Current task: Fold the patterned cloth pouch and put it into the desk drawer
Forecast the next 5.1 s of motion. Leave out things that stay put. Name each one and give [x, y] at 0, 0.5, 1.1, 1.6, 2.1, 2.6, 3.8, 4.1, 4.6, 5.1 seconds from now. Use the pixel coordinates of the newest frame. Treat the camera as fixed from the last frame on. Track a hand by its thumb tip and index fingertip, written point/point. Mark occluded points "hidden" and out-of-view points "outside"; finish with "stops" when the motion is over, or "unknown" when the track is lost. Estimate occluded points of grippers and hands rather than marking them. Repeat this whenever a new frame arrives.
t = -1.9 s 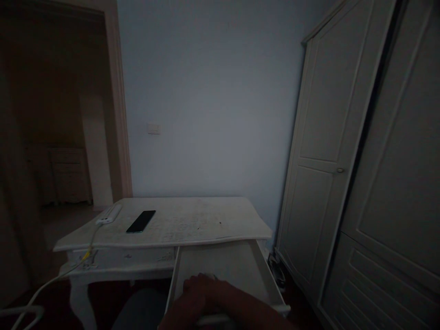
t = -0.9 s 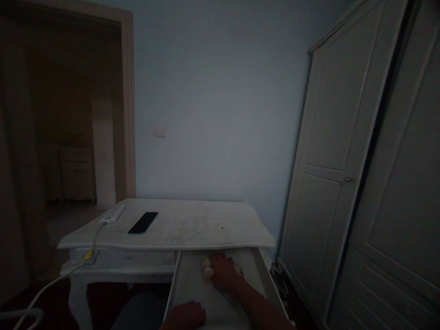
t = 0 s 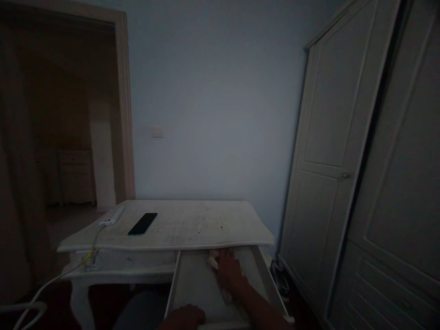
beige patterned cloth pouch: [219, 272] [210, 296] [219, 273] [212, 302] [234, 284] [233, 294] [212, 311] [206, 316] [244, 312] [244, 309]
right hand: [215, 270]/[217, 252] [210, 310]/[203, 280] [212, 272]/[216, 253] [217, 314]/[211, 290] [242, 298]/[234, 271] [242, 306]/[230, 276] [193, 316]/[186, 302] [211, 324]/[201, 320] [253, 310]/[237, 309] [252, 310]/[236, 306]

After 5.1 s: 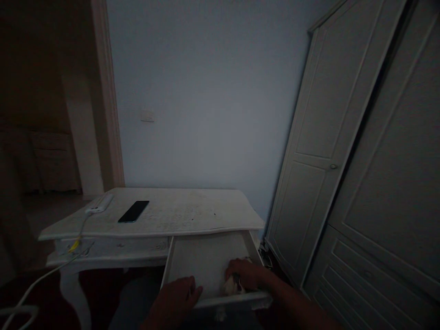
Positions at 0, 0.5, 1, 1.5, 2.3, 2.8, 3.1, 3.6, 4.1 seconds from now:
beige patterned cloth pouch: [234, 284] [224, 277] [222, 271] [223, 272] [232, 259] [209, 258] [195, 257] [206, 259] hidden
left hand: [199, 286]/[193, 296] [199, 286]/[193, 297] [199, 285]/[193, 297] [199, 285]/[193, 297] [198, 286]/[193, 297] [198, 286]/[195, 295] [197, 286]/[194, 294] [193, 286]/[200, 279] [189, 281]/[194, 283]
right hand: [241, 285]/[226, 282] [237, 282]/[220, 267] [232, 280]/[220, 260] [232, 280]/[220, 261] [238, 259]/[231, 245] unknown

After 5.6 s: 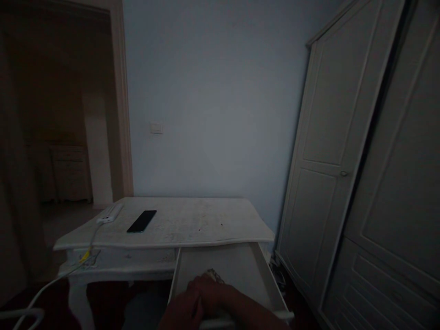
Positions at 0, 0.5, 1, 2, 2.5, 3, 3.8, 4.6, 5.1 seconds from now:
beige patterned cloth pouch: [213, 277] [218, 279] [208, 300] [234, 276] [225, 269] [186, 288] [207, 308] [215, 285] [205, 275]
left hand: [196, 301]/[201, 301] [199, 302]/[204, 304] [199, 303]/[203, 302] [200, 302]/[200, 311] [201, 302]/[202, 311] [197, 304]/[201, 309] [197, 301]/[201, 306] [196, 296]/[202, 293] [197, 297]/[199, 303]
right hand: [191, 313]/[193, 306] [191, 318]/[193, 304] [211, 313]/[203, 295] [231, 271]/[232, 252] [220, 262]/[224, 248] [187, 296]/[183, 283] [210, 317]/[202, 306] [193, 317]/[188, 294] [204, 263]/[204, 251]

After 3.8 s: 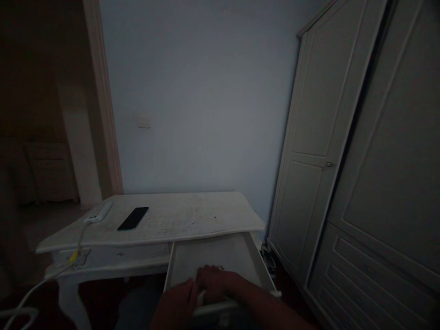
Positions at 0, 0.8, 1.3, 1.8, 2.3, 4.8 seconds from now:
beige patterned cloth pouch: [202, 295] [209, 273] [199, 266] [231, 264] [182, 276] hidden
left hand: [192, 289]/[196, 293] [191, 285]/[197, 282] [192, 286]/[194, 291] [195, 286]/[197, 288] [195, 290]/[199, 294] [197, 313]/[190, 314]
right hand: [205, 303]/[197, 294] [188, 304]/[183, 284] [198, 255]/[199, 243] [235, 271]/[226, 249] [189, 293]/[183, 272] unknown

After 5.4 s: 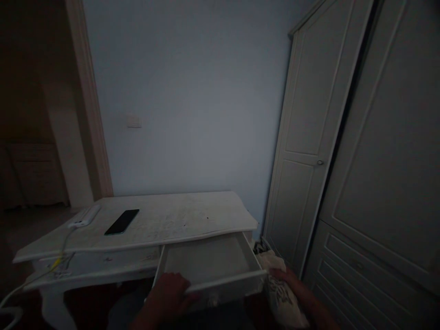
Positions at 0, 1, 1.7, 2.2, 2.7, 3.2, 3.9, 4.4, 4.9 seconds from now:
beige patterned cloth pouch: [280, 290] [258, 287] [258, 269] [226, 275] [207, 283] [244, 272] [218, 282] [227, 283] [169, 298]
left hand: [195, 293]/[186, 293] [197, 280]/[189, 278] [197, 282]/[189, 280] [185, 286]/[184, 277] [187, 284]/[185, 277] [187, 285]/[184, 276] [187, 285]/[185, 276] [159, 291]/[163, 281] [156, 295]/[156, 271]
right hand: [271, 269]/[265, 265] [254, 279]/[261, 274] [255, 258]/[254, 245] [220, 269]/[222, 255] [199, 271]/[202, 261] [237, 258]/[236, 250] [211, 274]/[212, 252] [221, 272]/[219, 253] [157, 293]/[167, 271]

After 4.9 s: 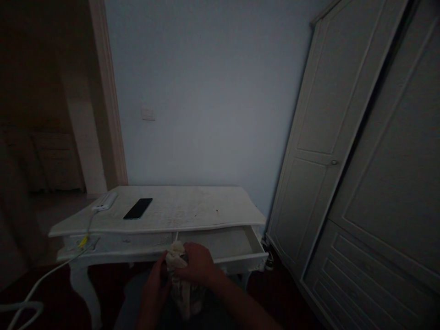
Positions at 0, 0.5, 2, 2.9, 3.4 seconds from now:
beige patterned cloth pouch: [181, 280] [244, 270] [219, 288] [212, 290] [231, 285]
white desk drawer: [217, 248] [214, 252] [217, 258] stops
left hand: [169, 276]/[168, 256] [173, 271]/[167, 255] [174, 286]/[174, 278] stops
right hand: [170, 275]/[179, 256] [236, 259]/[232, 249] [210, 274]/[209, 266] [206, 275]/[206, 267] [220, 273]/[222, 265]

